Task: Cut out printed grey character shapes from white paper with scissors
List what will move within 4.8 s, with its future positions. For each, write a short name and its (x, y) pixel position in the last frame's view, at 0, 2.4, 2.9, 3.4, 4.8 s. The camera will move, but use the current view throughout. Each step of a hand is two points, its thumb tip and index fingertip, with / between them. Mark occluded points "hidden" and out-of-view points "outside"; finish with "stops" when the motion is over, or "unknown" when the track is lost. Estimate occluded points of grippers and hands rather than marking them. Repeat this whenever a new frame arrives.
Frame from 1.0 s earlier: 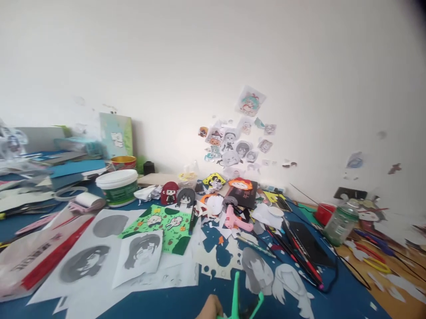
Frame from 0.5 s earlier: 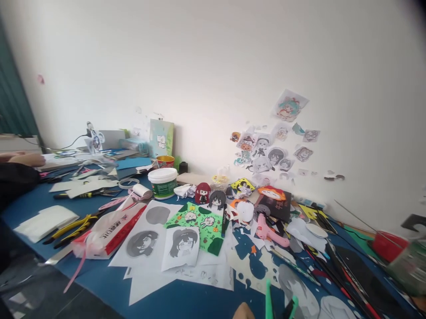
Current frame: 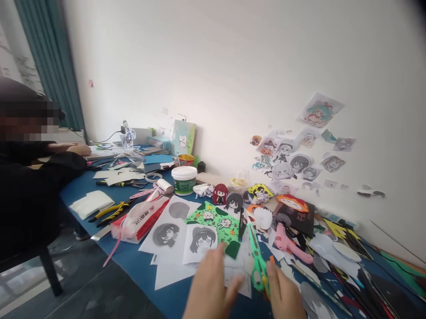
green felt sheet with cartoon animals: (217, 225) (211, 222) (214, 218) (241, 205) (255, 197)
white sheet with grey head and hair shapes: (172, 232) hidden hidden (198, 229) (237, 245)

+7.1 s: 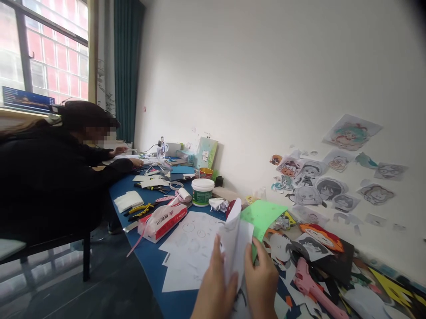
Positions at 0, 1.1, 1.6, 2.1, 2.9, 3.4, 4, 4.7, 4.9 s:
green felt sheet with cartoon animals: (262, 218) (264, 211) (257, 209) (271, 211) (266, 214) (257, 207) (277, 211) (279, 213) (281, 212)
white sheet with grey head and hair shapes: (243, 257) (242, 283) (237, 257) (247, 287) (244, 286) (237, 251) (255, 285) stops
white sheet with faint line sketches: (193, 241) (204, 244) (232, 231) (245, 230) (240, 232) hidden hidden hidden hidden
white sheet with dark-haired character print: hidden hidden (197, 251) (202, 251) (208, 244) (234, 230) (249, 232) (251, 233) (252, 233)
white sheet with round outline drawing: hidden hidden hidden hidden (190, 222) (190, 222) (205, 249) (202, 253) (203, 252)
left hand: (231, 270)/(215, 237) (179, 251)/(180, 233) (238, 266)/(243, 248) (181, 254)/(166, 258) (188, 247)/(190, 235) (249, 267)/(252, 247) (187, 246)/(177, 231) (176, 246)/(174, 238) (210, 261)/(205, 239)
right hand: (251, 246)/(252, 239) (256, 245)/(258, 235) (240, 245)/(249, 238) (266, 241)/(267, 237) (260, 241)/(260, 235) (246, 244)/(253, 234) (275, 245)/(273, 234) stops

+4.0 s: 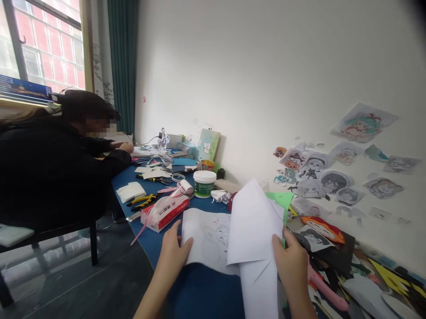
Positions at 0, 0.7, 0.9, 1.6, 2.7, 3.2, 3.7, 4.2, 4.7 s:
green felt sheet with cartoon animals: (281, 203) (283, 205) (285, 204) (297, 197) (270, 215) (246, 222) (240, 235) (227, 211) (228, 264)
white sheet with grey head and hair shapes: (258, 275) (260, 277) (260, 276) (279, 280) (263, 284) (232, 263) (235, 276) stops
white sheet with dark-haired character print: (252, 223) (254, 224) (255, 224) (273, 221) (246, 219) hidden hidden hidden hidden
left hand: (190, 236)/(179, 221) (178, 236)/(177, 228) (212, 250)/(207, 230) (276, 304)/(262, 252) (234, 252)/(222, 227) (190, 232)/(166, 218) (215, 240)/(210, 229) (206, 233)/(204, 227) (217, 245)/(209, 230)
right hand: (278, 236)/(275, 226) (278, 235)/(275, 226) (279, 236)/(278, 227) (295, 234)/(297, 225) (274, 229)/(271, 220) (265, 233)/(261, 217) (263, 237)/(262, 215) (263, 241)/(253, 234) (261, 231)/(253, 220)

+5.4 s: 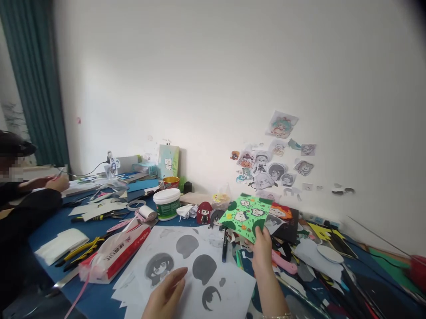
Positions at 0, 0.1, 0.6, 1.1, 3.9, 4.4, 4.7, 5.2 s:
green scissors: (238, 255) (238, 255) (238, 255) (238, 255) (241, 265) (279, 225) (277, 226) (277, 233)
green felt sheet with cartoon animals: (247, 230) (251, 227) (187, 267) (235, 208) hidden (192, 268) stops
white sheet with grey head and hair shapes: (190, 269) (190, 269) (190, 269) (191, 278) (197, 282) (233, 212) (226, 227) (229, 221)
left hand: (185, 276)/(189, 271) (186, 280)/(188, 272) (168, 264)/(170, 262) (170, 282)/(159, 262) (176, 267)/(177, 248) (214, 199)/(202, 181) (210, 204)/(201, 192) (211, 203)/(207, 199)

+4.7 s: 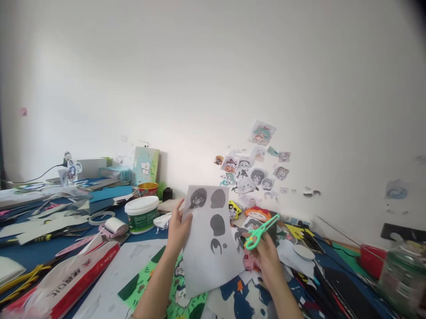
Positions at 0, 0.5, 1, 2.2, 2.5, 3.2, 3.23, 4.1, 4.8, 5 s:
green scissors: (260, 232) (260, 239) (256, 239) (254, 241) (253, 241) (256, 239) (257, 238) (250, 239) stops
left hand: (192, 213)/(183, 200) (194, 212)/(190, 207) (196, 213)/(192, 208) (196, 215)/(196, 213) stops
right hand: (254, 236)/(253, 230) (249, 239)/(253, 232) (247, 241)/(249, 233) (247, 243)/(246, 235) (248, 243)/(247, 235) (249, 243)/(250, 234) (250, 242)/(251, 233) (249, 246)/(250, 236) stops

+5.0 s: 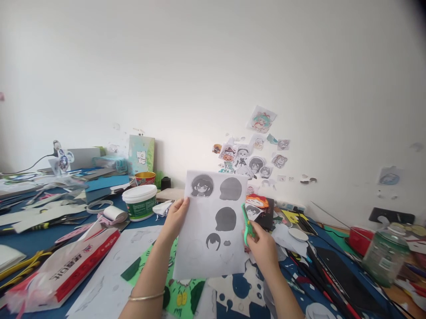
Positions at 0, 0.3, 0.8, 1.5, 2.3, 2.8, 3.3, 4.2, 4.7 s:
green scissors: (246, 224) (246, 225) (244, 226) (207, 258) (210, 254) (235, 231) (244, 229) (243, 228) (237, 232)
right hand: (246, 231)/(247, 222) (246, 231)/(246, 222) (247, 234)/(245, 223) (224, 262)/(210, 251) (226, 260)/(213, 248) (235, 237)/(235, 228) (239, 235)/(241, 225) (239, 233)/(239, 228) (234, 236)/(233, 230)

